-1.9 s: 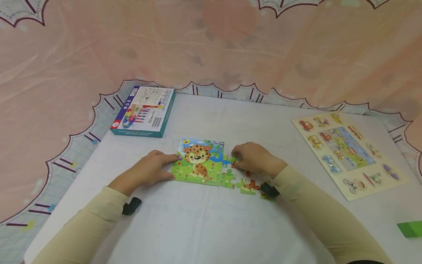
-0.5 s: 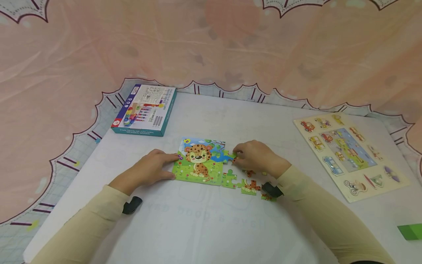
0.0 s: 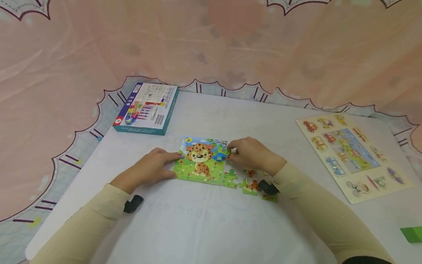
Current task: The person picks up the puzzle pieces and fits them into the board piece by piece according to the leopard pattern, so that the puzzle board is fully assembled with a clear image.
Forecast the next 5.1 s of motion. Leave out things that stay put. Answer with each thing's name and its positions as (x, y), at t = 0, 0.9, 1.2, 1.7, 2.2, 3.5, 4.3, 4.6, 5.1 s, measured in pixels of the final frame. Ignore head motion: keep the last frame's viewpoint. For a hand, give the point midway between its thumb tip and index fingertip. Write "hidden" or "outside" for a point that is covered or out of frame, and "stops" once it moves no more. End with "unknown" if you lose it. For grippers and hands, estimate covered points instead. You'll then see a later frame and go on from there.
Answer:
blue and green puzzle piece: (222, 156) (200, 156) (195, 154) (190, 155) stops
right hand: (223, 155) (200, 156) (194, 156) (190, 158) (187, 158) (185, 155) stops

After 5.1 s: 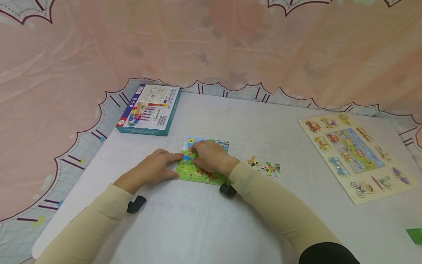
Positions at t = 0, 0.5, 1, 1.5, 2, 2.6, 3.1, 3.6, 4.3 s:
blue and green puzzle piece: (189, 155) (191, 156) (213, 154) (233, 151) (240, 156) (238, 160) stops
right hand: (187, 155) (191, 156) (211, 153) (232, 152) (238, 156) (236, 160) stops

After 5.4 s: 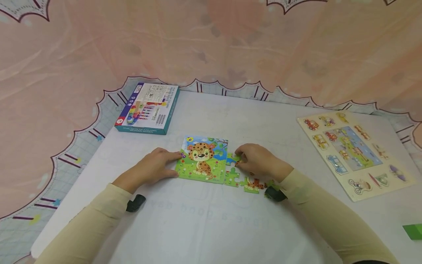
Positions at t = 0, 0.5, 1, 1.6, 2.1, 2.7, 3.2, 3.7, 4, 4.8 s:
puzzle piece with leopard cheek and grass: hidden hidden (269, 163) (269, 166) (269, 167) (270, 164) (272, 163) (273, 161) (274, 162) (277, 161)
right hand: (232, 159) (243, 157) (258, 161) (265, 165) (265, 164) (266, 162) (265, 162) (264, 161) (265, 163) (268, 163)

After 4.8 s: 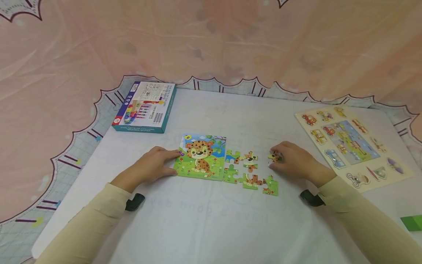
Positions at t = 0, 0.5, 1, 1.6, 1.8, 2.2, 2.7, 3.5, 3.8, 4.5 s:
puzzle piece with leopard cheek and grass: (276, 157) (277, 157) (276, 154) (274, 159) (274, 160) (274, 158) (272, 155) (244, 153) (235, 151) (210, 148)
right hand: (266, 159) (268, 158) (267, 155) (269, 157) (270, 158) (272, 158) (270, 155) (242, 151) (231, 150) (206, 148)

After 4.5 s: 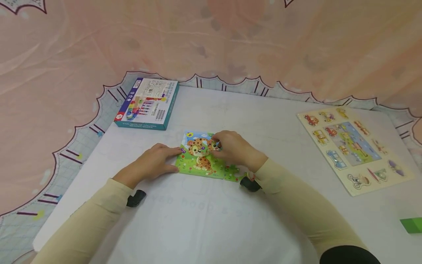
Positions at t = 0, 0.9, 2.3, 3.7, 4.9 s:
puzzle piece with leopard cheek and grass: (212, 146) (194, 148) (190, 149) stops
right hand: (208, 146) (192, 148) (187, 148) (187, 149) (198, 153)

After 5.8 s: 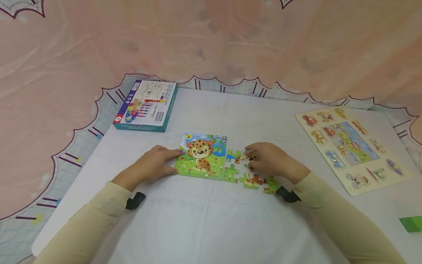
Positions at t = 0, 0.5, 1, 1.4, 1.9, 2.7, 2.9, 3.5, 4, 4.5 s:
puzzle piece with leopard face: (250, 158) (250, 159) (250, 158) (250, 158) (253, 158) (253, 156) (252, 155) (235, 154) (220, 154) (207, 151)
right hand: (243, 156) (248, 158) (244, 157) (246, 158) (248, 158) (251, 157) (251, 156) (234, 154) (217, 155) (208, 151)

